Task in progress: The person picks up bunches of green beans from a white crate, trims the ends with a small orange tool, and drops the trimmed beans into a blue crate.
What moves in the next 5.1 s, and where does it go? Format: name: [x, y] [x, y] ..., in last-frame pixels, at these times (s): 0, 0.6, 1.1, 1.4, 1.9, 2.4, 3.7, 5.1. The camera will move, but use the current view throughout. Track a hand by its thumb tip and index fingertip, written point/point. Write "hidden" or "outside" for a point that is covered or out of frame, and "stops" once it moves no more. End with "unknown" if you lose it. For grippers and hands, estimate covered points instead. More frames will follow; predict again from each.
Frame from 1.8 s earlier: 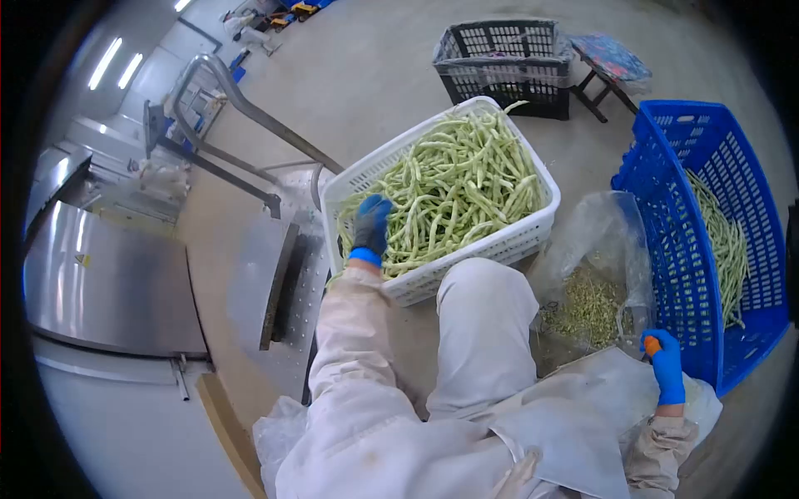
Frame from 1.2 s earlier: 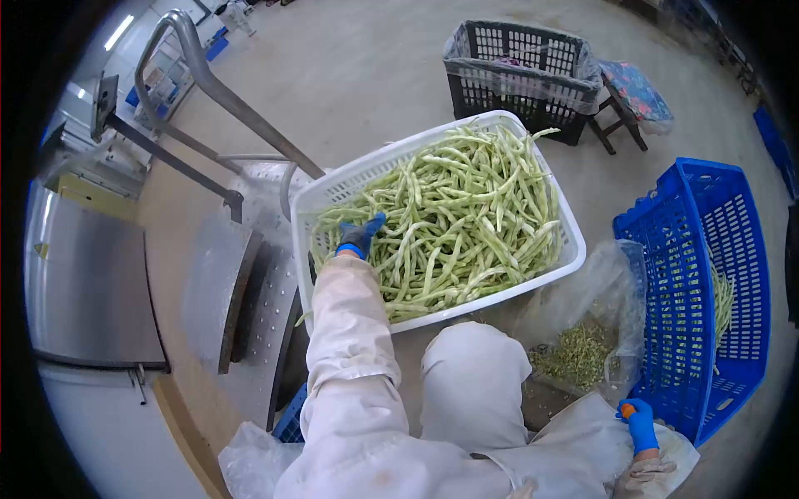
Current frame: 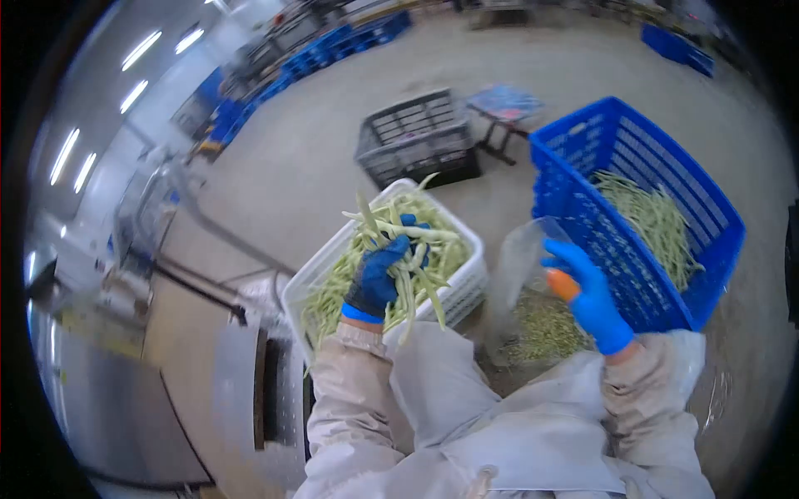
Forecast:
bunch of green beans: [399, 256] [533, 342] [562, 340] [571, 338] [543, 361] [557, 363] [553, 372] [555, 339]
small orange trimming tool: [561, 283] [592, 310] [621, 291] [637, 278] [628, 314] [645, 279] [592, 356] [664, 313]
left hand: [401, 242]/[410, 222] [529, 335]/[560, 312] [570, 335]/[589, 328] [590, 337]/[601, 327] [559, 370]/[571, 354] [571, 365]/[582, 348] [562, 385]/[562, 373] [567, 346]/[559, 339]
right hand: [553, 279]/[551, 255] [588, 301]/[580, 284] [616, 284]/[610, 276] [636, 277]/[633, 267] [627, 316]/[609, 297] [645, 272]/[641, 271] [588, 356]/[576, 344] [662, 307]/[662, 304]

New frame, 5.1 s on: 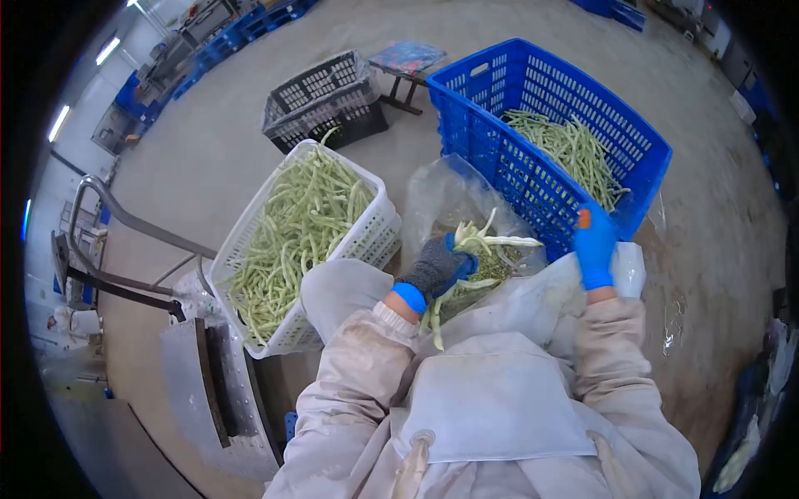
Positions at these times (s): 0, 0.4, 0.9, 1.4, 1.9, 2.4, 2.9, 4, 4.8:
bunch of green beans: [464, 256] [459, 249] [454, 249] [451, 243] [442, 239] [451, 238] [438, 246] [426, 238] [401, 222]
small orange trimming tool: [583, 220] [477, 256] [514, 218] [530, 219] [545, 220] [520, 220] [548, 218] [475, 271] [504, 254]
left hand: [477, 260]/[470, 256] [473, 253]/[460, 245] [458, 258]/[446, 243] [460, 264]/[450, 237] [447, 248]/[437, 231] [457, 251]/[459, 242] [447, 237]/[454, 233] [421, 218]/[423, 199] [384, 201]/[385, 177]
right hand: [579, 214]/[579, 211] [477, 253]/[467, 240] [522, 223]/[515, 216] [480, 242]/[472, 235] [545, 214]/[541, 201] [521, 216]/[513, 195] [546, 214]/[539, 194] [468, 267]/[460, 265] [499, 248]/[493, 219]

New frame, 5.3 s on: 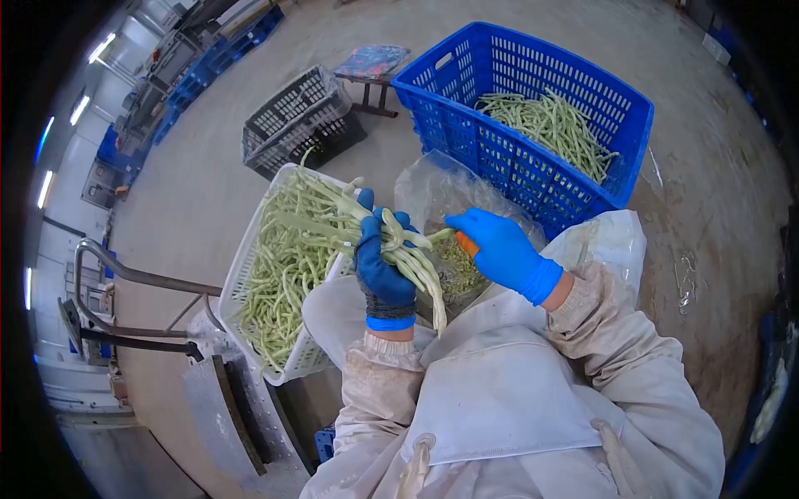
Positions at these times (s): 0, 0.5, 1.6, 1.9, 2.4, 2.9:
bunch of green beans: [385, 237] [371, 238] [314, 239] [337, 226] [362, 228] [352, 213]
small orange trimming tool: [466, 242] [515, 235] [522, 242] [447, 275] [456, 256] [430, 275]
left hand: [366, 223]/[368, 195] [352, 223]/[351, 191] [293, 220]/[279, 207] [319, 204]/[297, 193] [356, 209]/[353, 201] [341, 199]/[337, 191]
right hand: [463, 240]/[453, 224] [509, 235]/[507, 230] [518, 242]/[508, 235] [435, 273]/[424, 265] [449, 255]/[442, 263] [420, 283]/[405, 269]

